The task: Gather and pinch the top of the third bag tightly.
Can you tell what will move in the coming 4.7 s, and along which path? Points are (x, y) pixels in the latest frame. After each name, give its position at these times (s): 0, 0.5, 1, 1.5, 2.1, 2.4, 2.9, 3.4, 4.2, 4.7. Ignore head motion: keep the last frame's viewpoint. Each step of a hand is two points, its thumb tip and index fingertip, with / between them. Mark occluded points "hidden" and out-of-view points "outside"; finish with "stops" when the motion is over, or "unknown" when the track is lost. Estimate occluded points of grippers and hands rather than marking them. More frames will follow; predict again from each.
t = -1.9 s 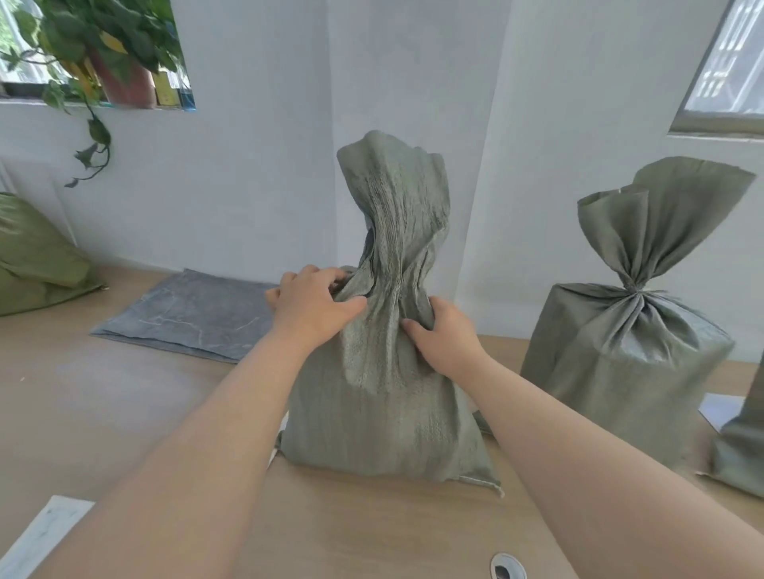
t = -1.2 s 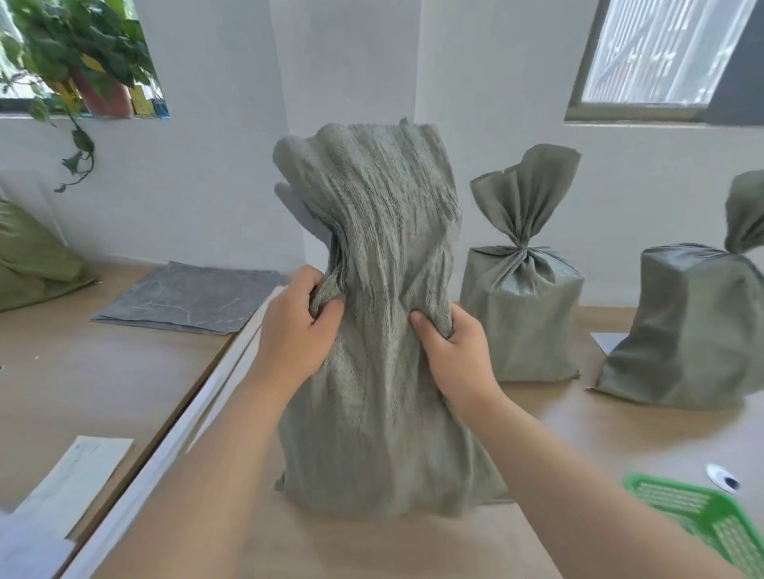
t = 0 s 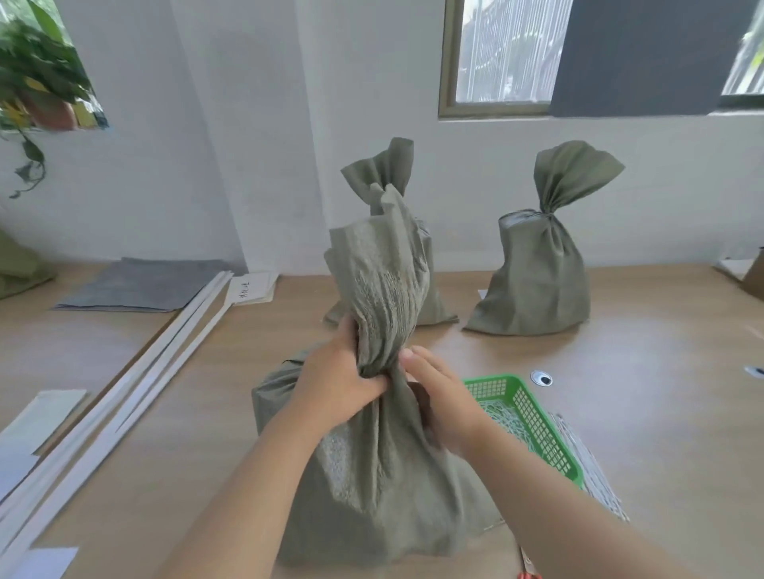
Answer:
gray-green woven sack: (376, 436) (409, 450) (483, 480) (499, 477) (479, 468) (466, 466) (469, 458) (455, 451) (462, 437) (459, 435)
left hand: (390, 374)/(370, 318) (400, 358)/(406, 347) (483, 379)/(483, 372) (570, 438)/(496, 347) (485, 417)/(479, 367) (479, 423)/(474, 379) (495, 403)/(472, 399) (487, 383)/(465, 383) (478, 376)/(469, 372) (478, 375)/(469, 372)
right hand: (386, 350)/(387, 371) (399, 360)/(388, 340) (470, 380)/(447, 363) (483, 347)/(485, 320) (479, 329)/(492, 312) (488, 326)/(498, 310) (477, 324)/(488, 314) (525, 375)/(515, 341) (587, 498)/(588, 475) (594, 506)/(592, 508)

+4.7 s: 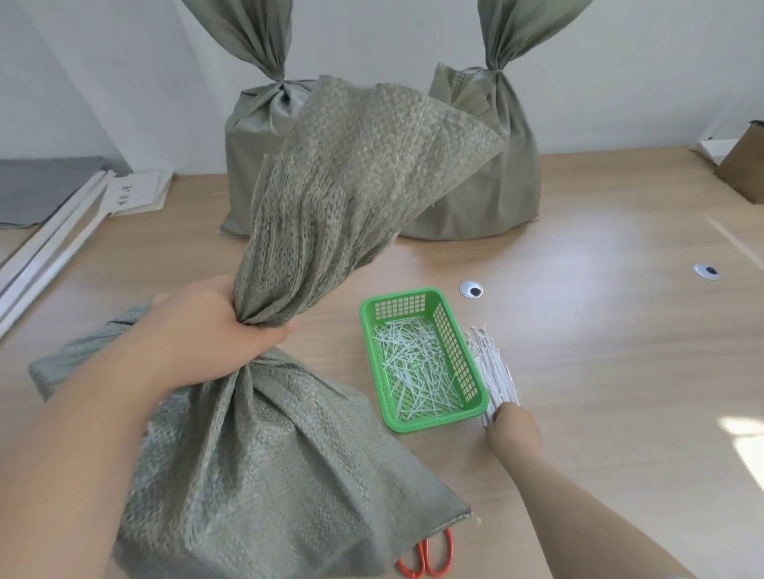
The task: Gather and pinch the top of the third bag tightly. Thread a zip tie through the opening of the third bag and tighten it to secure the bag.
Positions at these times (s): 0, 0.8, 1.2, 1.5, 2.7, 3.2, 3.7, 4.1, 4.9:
gray-green woven sack: (251, 412) (253, 415) (246, 407) (236, 408) (215, 472) (197, 453) (200, 429) (186, 421) (159, 473)
white zip tie: hidden (510, 410) (465, 326) (318, 293) (90, 258) (119, 315) (145, 367) (158, 381) hidden
left hand: (303, 316)/(283, 315) (298, 317)/(281, 317) (289, 316)/(285, 306) (275, 302)/(266, 306) (224, 320)/(225, 324) (255, 351)/(234, 294) (244, 349)/(244, 282) (232, 320)/(232, 314) (203, 338)/(215, 337)
right hand: (497, 426)/(496, 427) (517, 426)/(507, 429) (476, 341)/(469, 340) (323, 299)/(315, 305) (269, 362)/(255, 380) (252, 363)/(240, 384) (230, 351)/(218, 361) (229, 335)/(197, 341) (123, 402)/(177, 406)

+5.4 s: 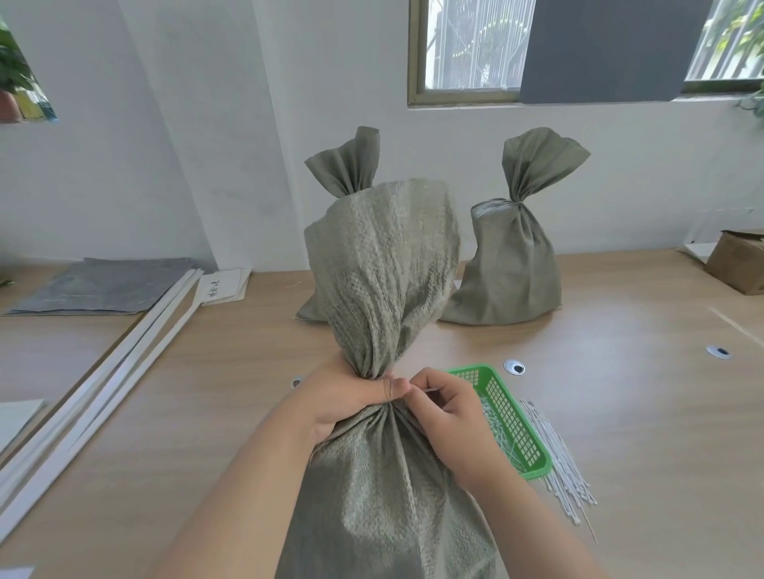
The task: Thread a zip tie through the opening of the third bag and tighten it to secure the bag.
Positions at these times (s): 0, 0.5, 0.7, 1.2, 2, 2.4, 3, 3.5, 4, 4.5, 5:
gray-green woven sack: (376, 442) (377, 439) (375, 432) (372, 428) (374, 423) (374, 423) (374, 431) (375, 434) (375, 441) stops
white zip tie: hidden (404, 388) (401, 383) (386, 380) (383, 378) (383, 379) (384, 384) (396, 381) (401, 388) (407, 395) (396, 393)
left hand: (411, 390)/(396, 384) (399, 385)/(403, 381) (397, 377)/(400, 374) (404, 365)/(390, 377) (394, 373)/(388, 371) (393, 374)/(388, 373) (395, 379)/(388, 379) (402, 386)/(393, 385) (405, 398)/(382, 387) (398, 403)/(392, 399) (394, 403)/(396, 392)
right hand: (401, 384)/(409, 410) (404, 397)/(397, 394) (402, 387)/(393, 384) (399, 372)/(389, 369) (402, 370)/(390, 366) (403, 372)/(391, 369) (403, 378)/(391, 372) (407, 383)/(402, 383) (404, 391)/(404, 402) (415, 392)/(416, 406) (406, 394)/(397, 398)

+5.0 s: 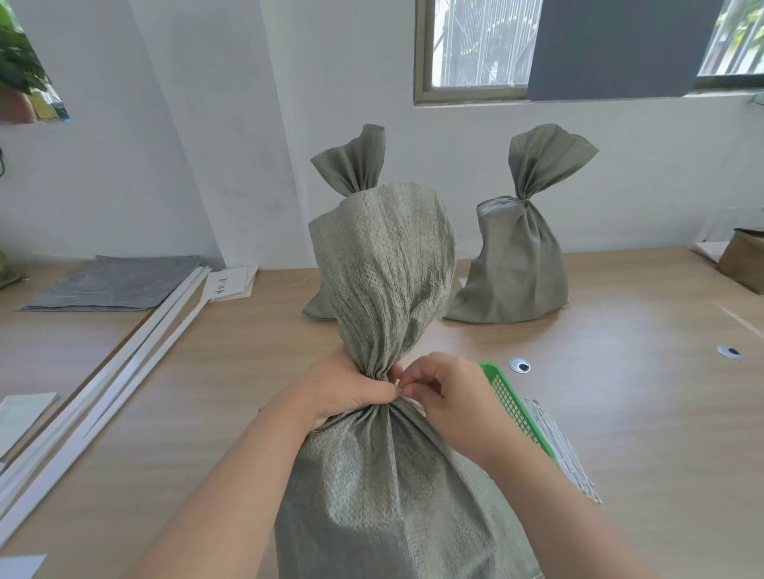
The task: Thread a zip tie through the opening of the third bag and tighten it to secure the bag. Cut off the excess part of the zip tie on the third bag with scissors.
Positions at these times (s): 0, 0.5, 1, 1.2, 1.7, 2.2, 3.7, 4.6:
gray-green woven sack: (382, 436) (382, 436) (381, 451) (386, 456) (385, 464) (386, 468) (388, 439) (385, 442)
white zip tie: (399, 388) (402, 386) (404, 398) (404, 403) (396, 413) (404, 421) (399, 370) (397, 371)
red-handled scissors: hidden hidden outside outside outside outside outside (562, 577)
left hand: (396, 398)/(399, 387) (396, 392)/(398, 385) (390, 397)/(390, 388) (393, 398)/(392, 399) (400, 414)/(399, 377) (406, 415)/(403, 402) (394, 368)/(385, 342) (392, 369)/(384, 343)
right hand: (408, 389)/(399, 392) (413, 383)/(406, 390) (402, 406)/(426, 413) (422, 401)/(445, 410) (395, 412)/(418, 415) (419, 417)/(448, 431) outside/(531, 576) outside

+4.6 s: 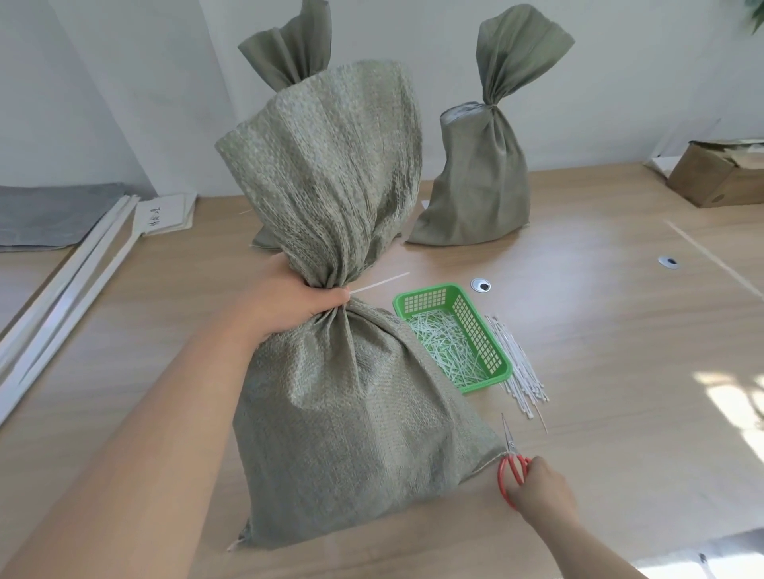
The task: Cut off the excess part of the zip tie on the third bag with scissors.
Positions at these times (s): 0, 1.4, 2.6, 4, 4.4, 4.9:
gray-green woven sack: (346, 364) (331, 352) (332, 357) (343, 357) stops
red-handled scissors: (513, 462) (402, 355) (394, 359) (497, 416) (514, 452) (505, 451)
right hand: (508, 468)/(523, 481) (372, 313)/(389, 365) (360, 330)/(389, 372) (491, 407)/(518, 431) (507, 457)/(527, 465) (504, 453)/(514, 450)

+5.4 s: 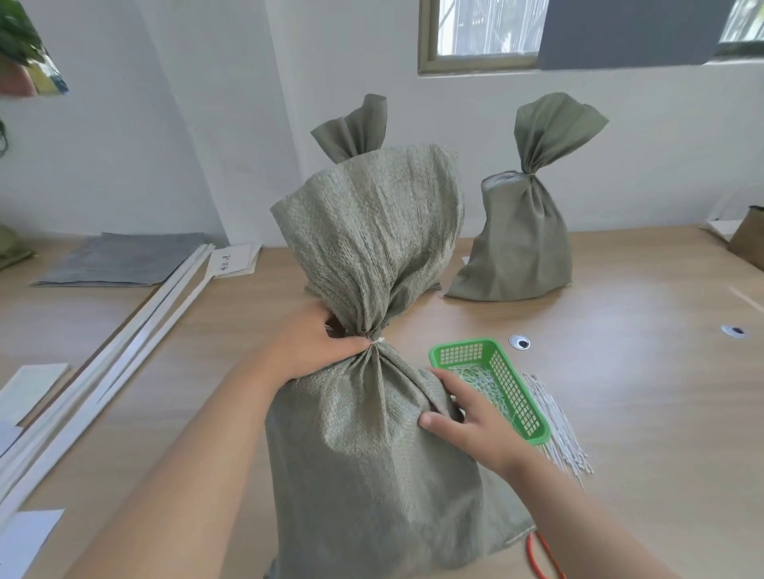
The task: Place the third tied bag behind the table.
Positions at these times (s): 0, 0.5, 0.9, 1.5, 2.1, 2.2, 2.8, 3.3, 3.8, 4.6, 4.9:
gray-green woven sack: (376, 400) (363, 398) (360, 399) (372, 379) (577, 289) (638, 279) outside outside outside (696, 196) (695, 197)
white zip tie: (376, 341) (374, 340) (371, 337) (369, 300) (609, 157) (680, 145) outside outside outside (709, 153) (709, 153)
left hand: (373, 340)/(374, 322) (292, 443)/(277, 389) (317, 476)/(298, 421) (314, 448)/(269, 404) (505, 310)/(460, 267) (567, 296)/(514, 258) outside outside outside/(731, 182) (673, 209)/(647, 201) (669, 209)/(645, 204)
right hand: (418, 415)/(415, 372) (420, 434)/(423, 392) (419, 432)/(422, 396) (436, 408)/(432, 376) (677, 290)/(659, 265) (742, 280)/(722, 254) outside outside outside (733, 191)/(724, 191) (732, 195)/(722, 194)

